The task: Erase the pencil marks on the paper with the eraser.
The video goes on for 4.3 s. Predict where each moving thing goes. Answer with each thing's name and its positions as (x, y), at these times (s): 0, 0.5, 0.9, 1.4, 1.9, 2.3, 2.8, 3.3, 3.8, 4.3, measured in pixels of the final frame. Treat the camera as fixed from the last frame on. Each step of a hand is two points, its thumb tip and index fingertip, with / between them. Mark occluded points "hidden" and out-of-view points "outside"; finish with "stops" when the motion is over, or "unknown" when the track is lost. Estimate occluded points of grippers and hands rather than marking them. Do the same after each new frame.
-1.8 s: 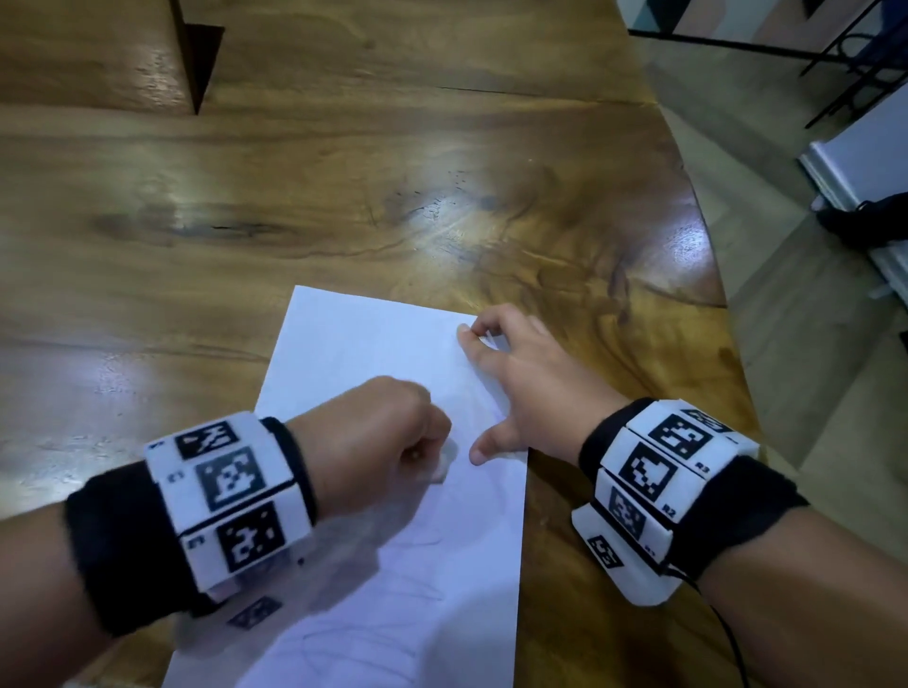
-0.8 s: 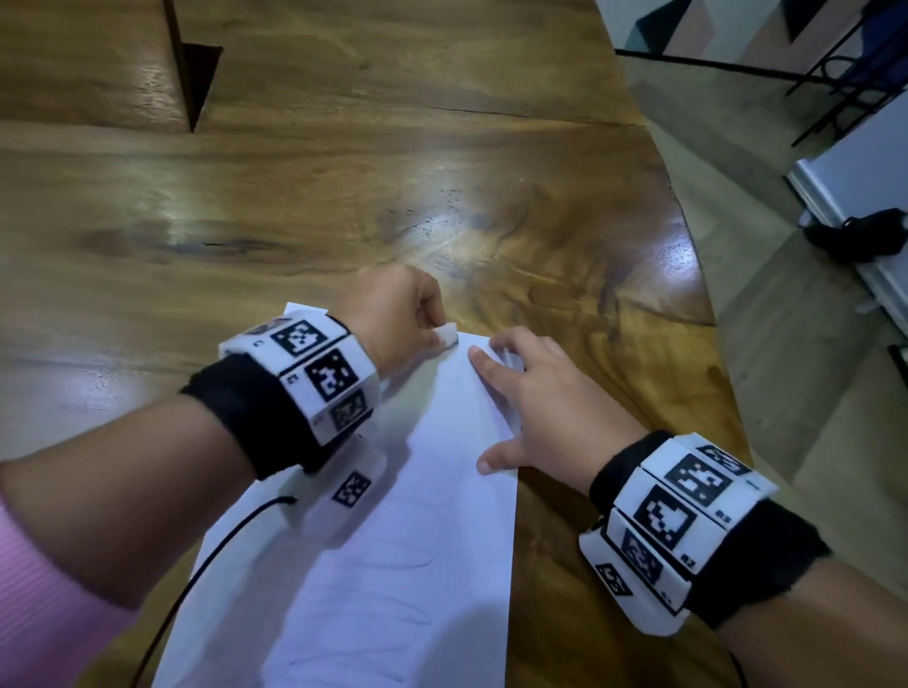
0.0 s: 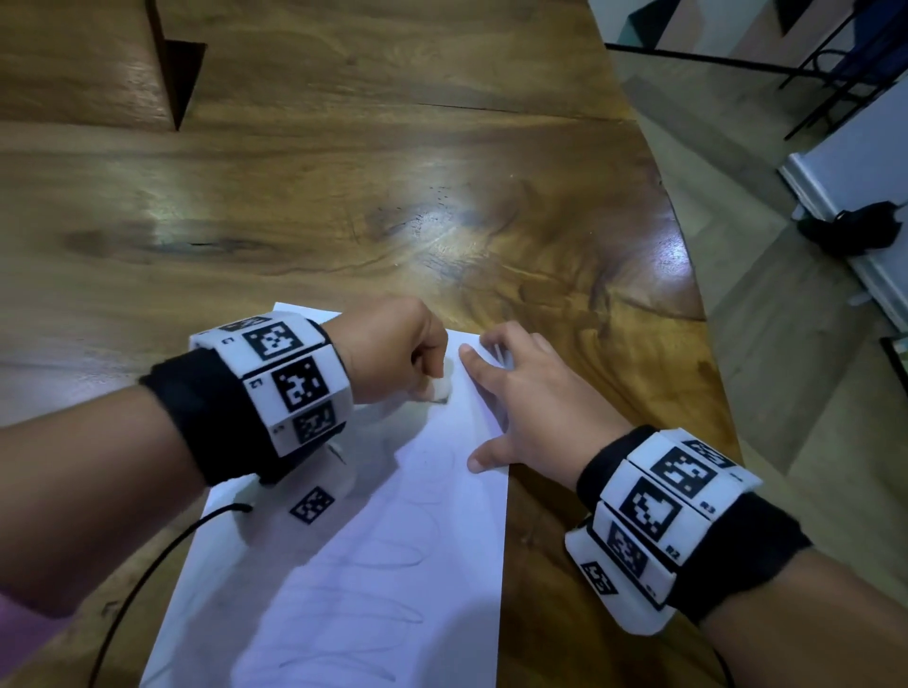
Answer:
small white eraser: (440, 389) (447, 353) (457, 359) (459, 409) (450, 353) (452, 381) (442, 493) (431, 502) (423, 420) (446, 430)
left hand: (444, 387)/(441, 376) (447, 345)/(441, 339) (461, 355)/(457, 351) (461, 397)/(459, 401) (459, 347)/(449, 341) (462, 368)/(449, 367) (441, 481)/(427, 492) (424, 476)/(423, 482) (421, 410)/(415, 414) (451, 413)/(441, 410)
right hand: (459, 463)/(455, 335) (457, 463)/(458, 335) (458, 468)/(472, 338) (460, 470)/(474, 339) (458, 468)/(474, 339) (460, 477)/(474, 343) (459, 490)/(476, 340) stops

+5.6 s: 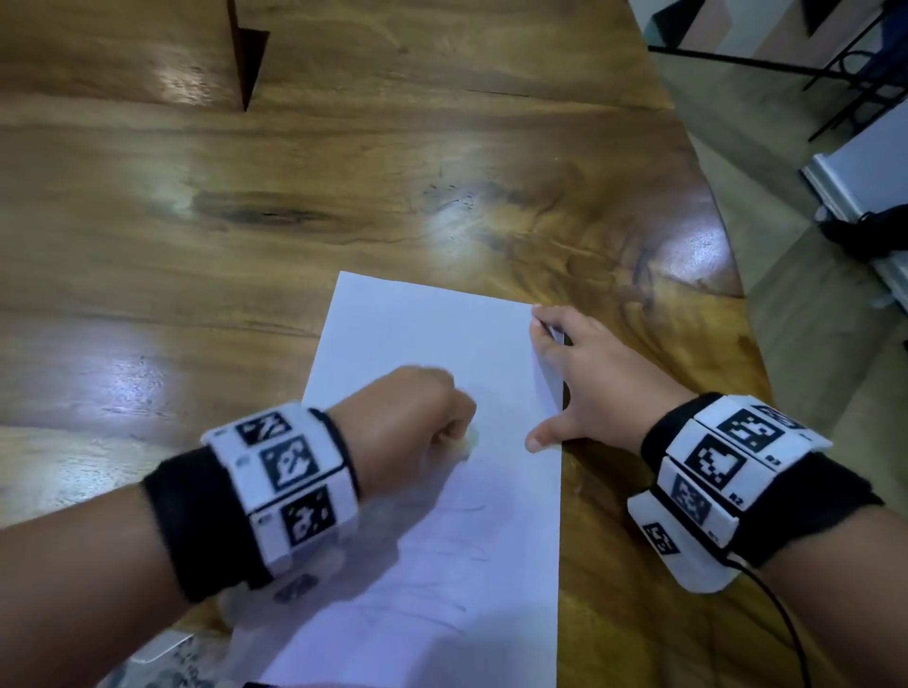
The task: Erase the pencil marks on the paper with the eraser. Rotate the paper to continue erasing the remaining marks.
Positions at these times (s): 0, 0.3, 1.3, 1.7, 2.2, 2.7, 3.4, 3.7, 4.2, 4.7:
small white eraser: (461, 445) (475, 394) (444, 455) (453, 478) (472, 445) (485, 418) (368, 441) (368, 444) (385, 395) (413, 390)
white sheet of paper with pencil marks: (424, 465) (424, 465) (424, 465) (424, 465) (424, 465) (424, 465) (424, 465) (412, 467) (444, 420) (453, 424)
left hand: (457, 430)/(439, 444) (474, 382)/(471, 384) (431, 441)/(426, 451) (455, 466)/(444, 467) (471, 435)/(463, 434) (480, 403)/(480, 406) (392, 441)/(372, 439) (374, 448)/(369, 432) (399, 395)/(389, 386) (426, 393)/(421, 382)
right hand: (515, 444)/(528, 310) (515, 444)/(525, 309) (518, 447)/(528, 313) (517, 444)/(529, 312) (517, 445)/(529, 311) (515, 444)/(531, 308) (490, 434)/(569, 390) (479, 429)/(538, 386) (535, 357)/(574, 295) (492, 300)/(488, 217)

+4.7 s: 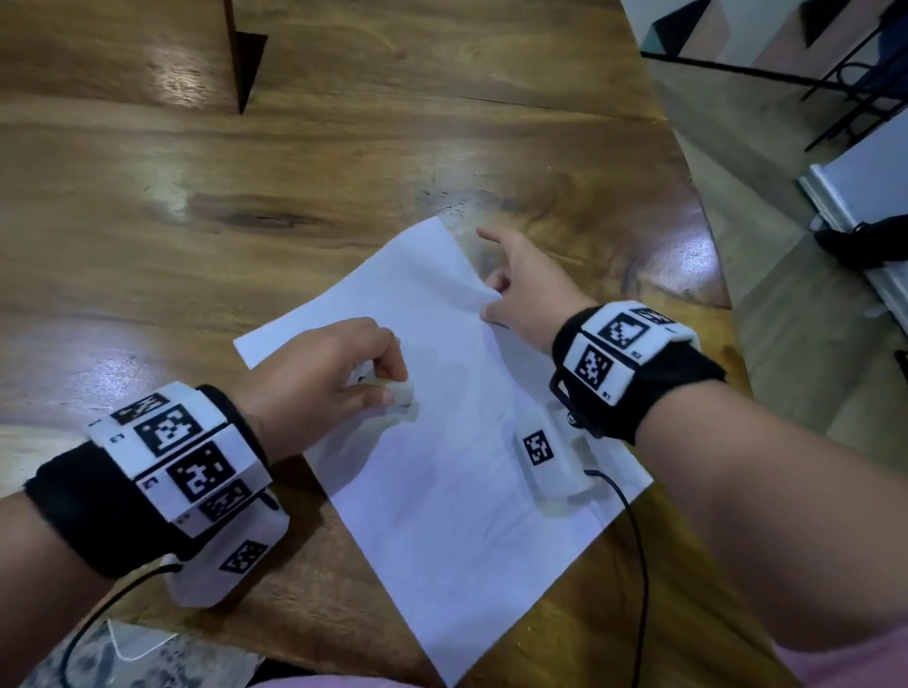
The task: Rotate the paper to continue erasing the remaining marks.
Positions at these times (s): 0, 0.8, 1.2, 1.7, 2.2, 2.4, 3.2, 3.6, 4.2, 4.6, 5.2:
small white eraser: (397, 396) (346, 418) (410, 348) (432, 337) (410, 394) (395, 425) (382, 446) (363, 446) (334, 485) (345, 520) (345, 468)
white sheet of paper with pencil marks: (440, 428) (400, 427) stops
left hand: (410, 399)/(405, 388) (351, 425)/(353, 415) (420, 346)/(414, 331) (438, 337)/(427, 331) (413, 389)/(402, 387) (388, 420)/(385, 421) (379, 443)/(375, 443) (358, 453)/(352, 445) (330, 492)/(309, 494) (322, 520)/(318, 531) (346, 479)/(335, 474)
right hand: (480, 307)/(478, 225) (475, 436)/(460, 319) (476, 460)/(458, 328) stops

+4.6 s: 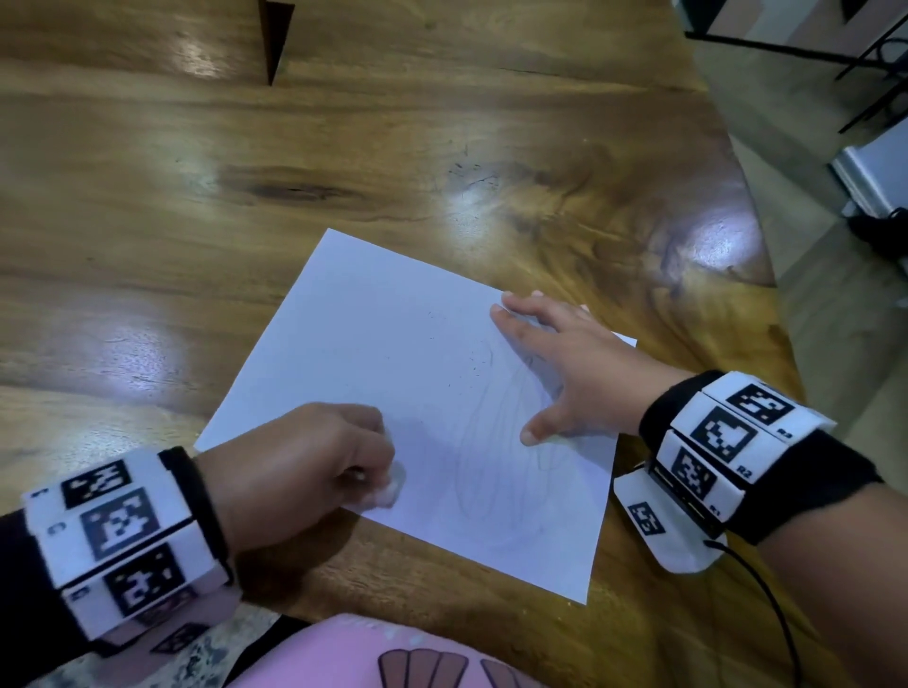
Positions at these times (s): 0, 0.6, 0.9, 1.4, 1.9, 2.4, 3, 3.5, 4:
small white eraser: (383, 491) (383, 439) (423, 432) (436, 433) (405, 502) (483, 342) (496, 350) (493, 332) (492, 350)
left hand: (360, 491)/(357, 501) (384, 450)/(373, 445) (434, 438)/(419, 429) (434, 438)/(421, 435) (384, 503)/(390, 509) (489, 338)/(479, 335) (506, 353)/(497, 343) (501, 328)/(495, 319) (497, 348)/(488, 342)

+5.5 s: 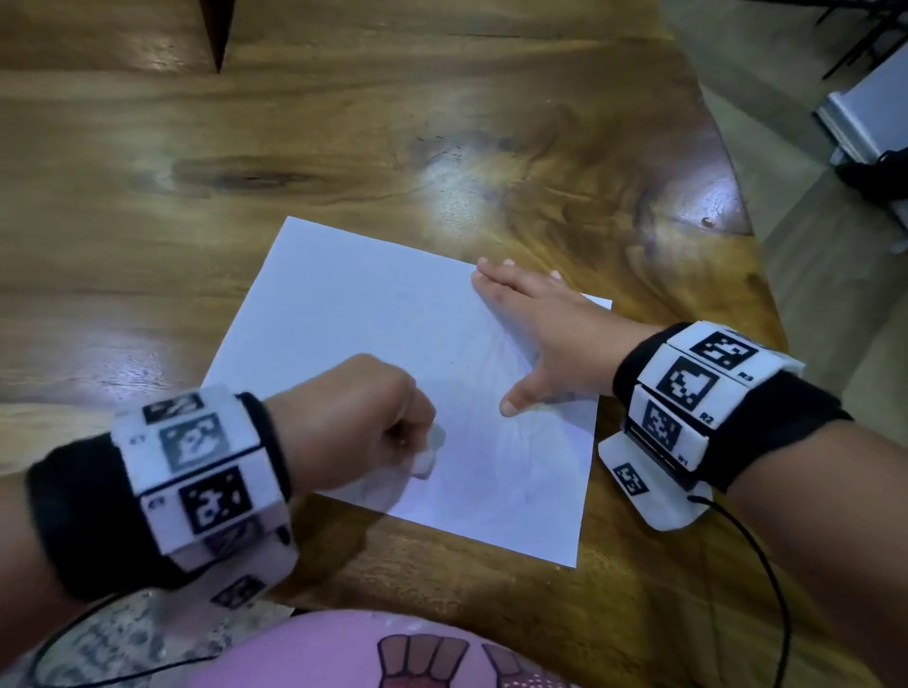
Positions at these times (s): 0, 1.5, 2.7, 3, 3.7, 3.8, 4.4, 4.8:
small white eraser: (423, 460) (438, 475) (410, 499) (420, 471) (469, 382) (475, 324) (475, 389) (466, 400)
left hand: (403, 450)/(411, 450) (425, 466)/(425, 469) (408, 476)/(410, 493) (405, 476)/(402, 482) (465, 381)/(457, 377) (481, 318)/(476, 315) (471, 384)/(459, 385) (456, 389)/(458, 397)
right hand: (492, 410)/(473, 265) (493, 409)/(474, 265) (495, 409)/(472, 266) (495, 408)/(472, 265) (493, 410)/(471, 267) (492, 411)/(470, 269) (493, 409)/(471, 266) (535, 425)/(515, 275)

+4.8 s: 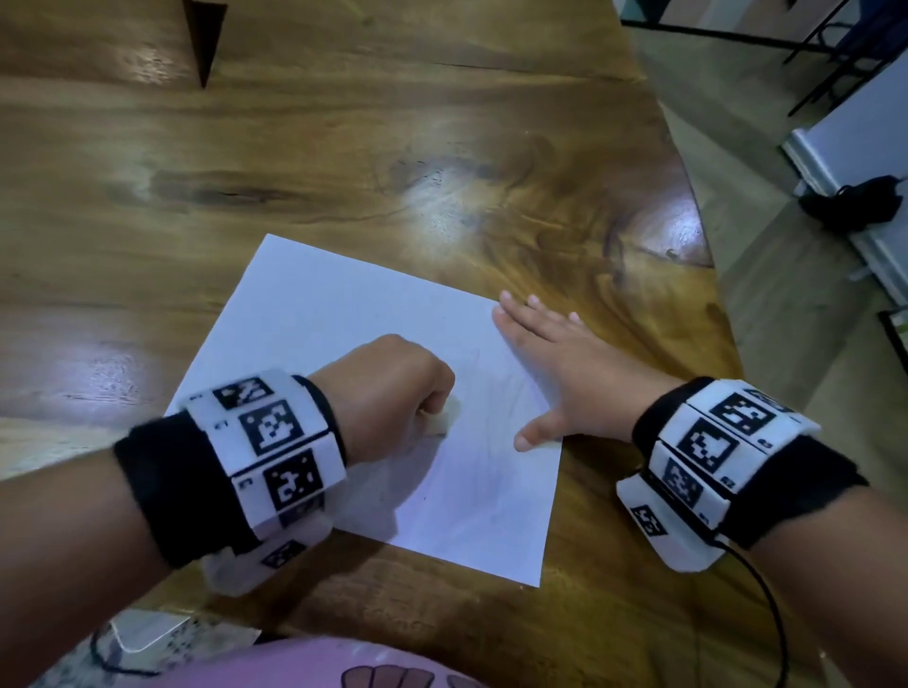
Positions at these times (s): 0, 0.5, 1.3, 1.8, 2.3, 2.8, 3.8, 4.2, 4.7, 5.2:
small white eraser: (437, 421) (464, 397) (446, 368) (476, 319) (476, 369) (470, 429) (480, 398) (476, 442) (461, 408) (464, 437)
left hand: (428, 410)/(430, 418) (472, 388)/(465, 382) (452, 361)/(450, 356) (479, 314)/(475, 308) (478, 361)/(475, 364) (455, 417)/(454, 426) (479, 388)/(476, 389) (465, 430)/(459, 435) (458, 409)/(452, 413) (461, 431)/(452, 440)

